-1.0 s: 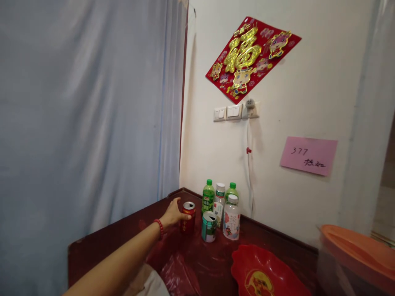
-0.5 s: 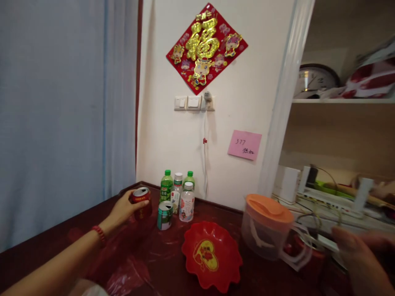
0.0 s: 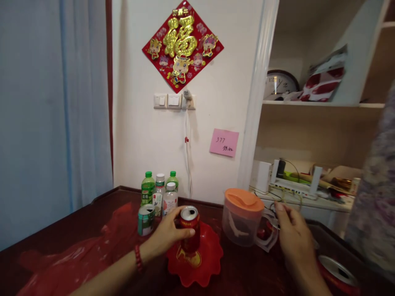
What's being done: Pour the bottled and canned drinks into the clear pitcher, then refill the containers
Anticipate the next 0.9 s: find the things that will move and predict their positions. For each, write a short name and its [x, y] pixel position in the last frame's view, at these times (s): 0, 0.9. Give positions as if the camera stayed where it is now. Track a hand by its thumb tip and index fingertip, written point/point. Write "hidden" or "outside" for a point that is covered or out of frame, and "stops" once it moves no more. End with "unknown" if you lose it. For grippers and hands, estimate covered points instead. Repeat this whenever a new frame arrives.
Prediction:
red drink can: [189, 229] [194, 237]
left hand: [193, 231]/[191, 209] [198, 247]/[196, 218]
right hand: [277, 205]/[273, 207] [274, 224]/[268, 233]

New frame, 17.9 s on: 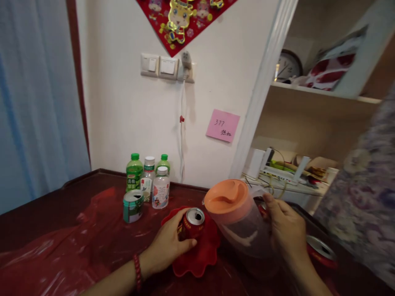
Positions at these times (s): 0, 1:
clear pitcher with orange lid: [238, 224] [232, 195]
left hand: [197, 242]/[196, 209] [195, 232]/[191, 207]
right hand: [265, 194]/[266, 212] [264, 201]/[254, 206]

